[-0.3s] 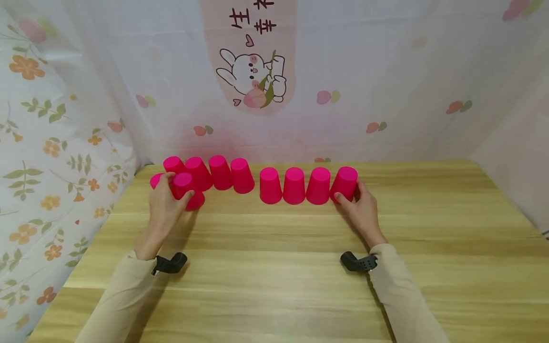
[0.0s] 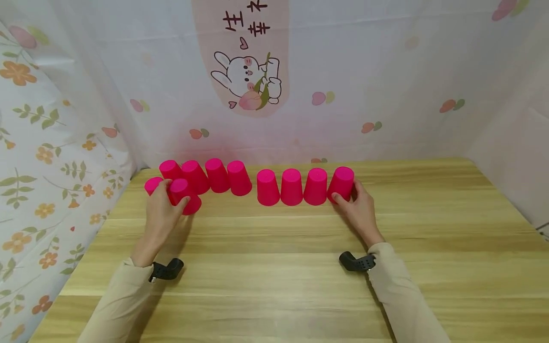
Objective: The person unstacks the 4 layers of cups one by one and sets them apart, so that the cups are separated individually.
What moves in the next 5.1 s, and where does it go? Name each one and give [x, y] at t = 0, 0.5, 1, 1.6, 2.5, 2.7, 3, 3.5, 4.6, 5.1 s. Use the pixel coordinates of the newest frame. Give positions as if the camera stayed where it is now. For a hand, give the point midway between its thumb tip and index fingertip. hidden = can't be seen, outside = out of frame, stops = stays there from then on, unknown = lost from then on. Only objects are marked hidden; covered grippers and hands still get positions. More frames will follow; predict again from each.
pink plastic cup: [268, 188] [268, 188] [268, 188] [268, 189] [254, 192] [216, 188] [201, 189] [209, 195] [197, 197] [197, 197]
left hand: [181, 191] [189, 186] [241, 177] [268, 176] [253, 180] [219, 177] [201, 178] [209, 182] [242, 165] [295, 177]

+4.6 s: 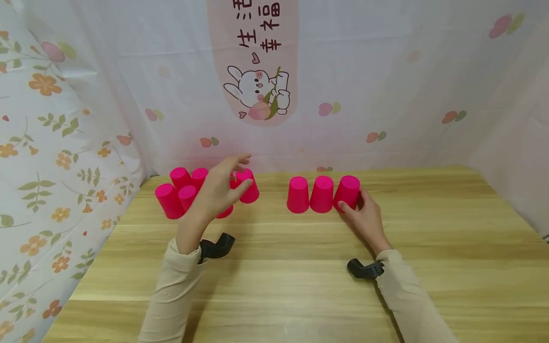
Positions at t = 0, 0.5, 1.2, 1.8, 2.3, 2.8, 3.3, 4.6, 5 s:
pink plastic cup: [298, 194] [297, 194] [295, 197] [272, 201] [244, 207] [246, 207] [244, 204] [246, 197] [246, 197]
left hand: [253, 171] [303, 184] [301, 186] [278, 192] [249, 194] [248, 195] [247, 195] [261, 193] [303, 192]

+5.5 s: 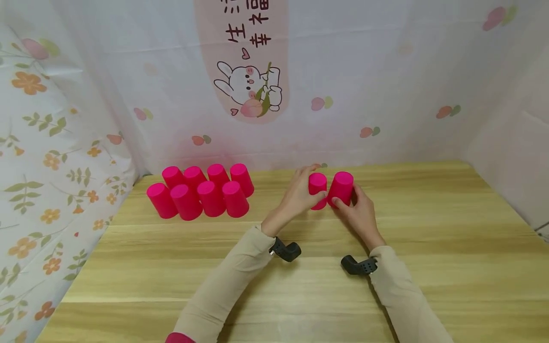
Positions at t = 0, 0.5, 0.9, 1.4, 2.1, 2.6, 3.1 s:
pink plastic cup: [317, 191] [314, 194] [287, 200] [263, 200] stops
left hand: [325, 179] [319, 180] [292, 189] [265, 188] [261, 194] [222, 220] unknown

